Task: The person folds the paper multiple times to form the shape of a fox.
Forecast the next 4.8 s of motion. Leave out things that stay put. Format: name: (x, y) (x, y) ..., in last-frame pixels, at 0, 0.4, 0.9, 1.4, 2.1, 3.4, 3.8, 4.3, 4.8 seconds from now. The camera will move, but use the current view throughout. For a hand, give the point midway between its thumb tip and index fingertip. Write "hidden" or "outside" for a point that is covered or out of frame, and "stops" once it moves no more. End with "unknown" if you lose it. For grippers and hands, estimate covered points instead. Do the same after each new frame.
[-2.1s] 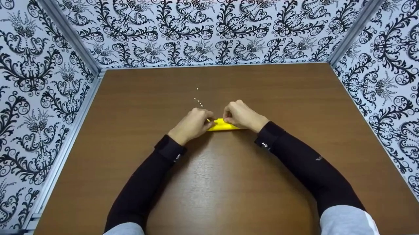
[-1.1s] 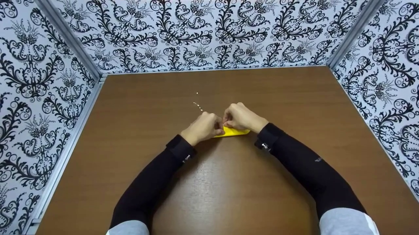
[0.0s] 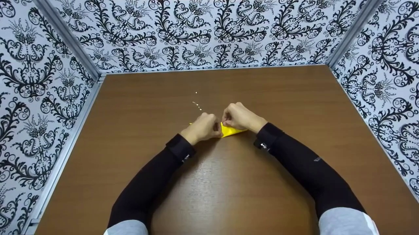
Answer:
left hand: (222, 136) (221, 137) (220, 137) (213, 138) (209, 137) (217, 137) stops

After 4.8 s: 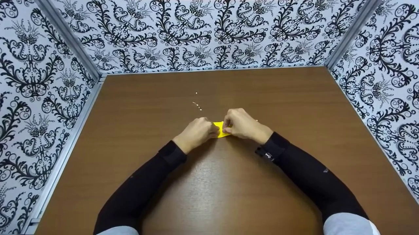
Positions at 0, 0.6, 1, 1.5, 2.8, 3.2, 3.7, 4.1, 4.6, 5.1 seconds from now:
right hand: (225, 132) (224, 137) (225, 137) (226, 138) (242, 136) (246, 136) (247, 136) (247, 133) (252, 124) (254, 122)

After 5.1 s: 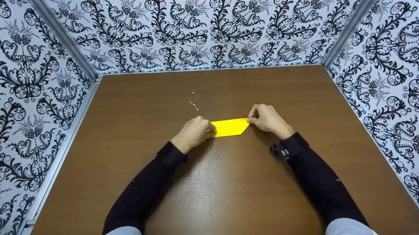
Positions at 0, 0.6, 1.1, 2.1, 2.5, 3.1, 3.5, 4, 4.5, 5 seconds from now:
yellow folded paper: (222, 128) (221, 123) (223, 115) (227, 101) (231, 103) (236, 107) (237, 108) (237, 106) (235, 103) (230, 98)
left hand: (216, 136) (216, 127) (223, 115) (219, 104) (225, 105) (231, 114) (231, 116) (232, 116) (230, 112) (226, 105)
right hand: (250, 121) (253, 115) (254, 110) (253, 99) (243, 105) (247, 105) (247, 106) (245, 108) (241, 111) (236, 116)

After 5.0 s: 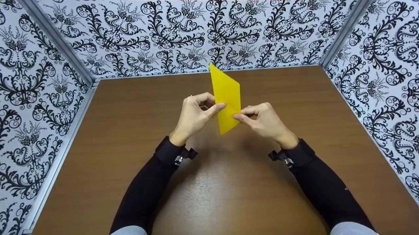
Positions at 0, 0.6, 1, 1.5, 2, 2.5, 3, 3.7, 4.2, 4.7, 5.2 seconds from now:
yellow folded paper: (228, 101) (225, 99) (226, 109) (223, 129) (222, 132) (225, 130) stops
left hand: (224, 108) (221, 105) (222, 109) (224, 124) (224, 127) (222, 125) (226, 136) stops
right hand: (235, 119) (233, 123) (239, 109) (246, 105) (246, 119) (251, 120) (254, 122) (255, 124) (255, 124) (252, 124) (244, 132)

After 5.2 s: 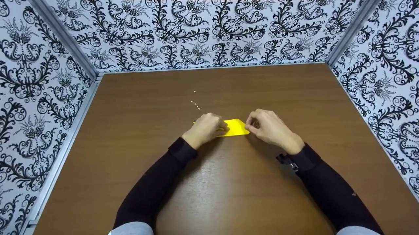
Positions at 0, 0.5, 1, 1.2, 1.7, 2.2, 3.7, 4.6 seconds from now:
right hand: (247, 130) (241, 138) (238, 144) (237, 145) (237, 147) (237, 148) (236, 125) (234, 127)

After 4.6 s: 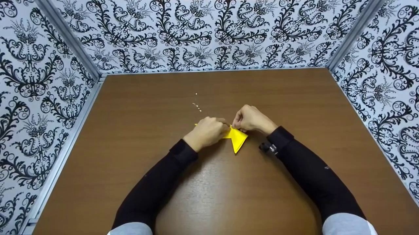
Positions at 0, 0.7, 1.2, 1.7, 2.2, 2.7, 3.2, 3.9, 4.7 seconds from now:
left hand: (228, 133) (229, 132) (230, 132) (229, 133) (230, 133) (230, 134) (230, 134) (224, 132) (206, 128)
right hand: (235, 129) (239, 131) (244, 134) (250, 138) (250, 138) (243, 131) (238, 135) stops

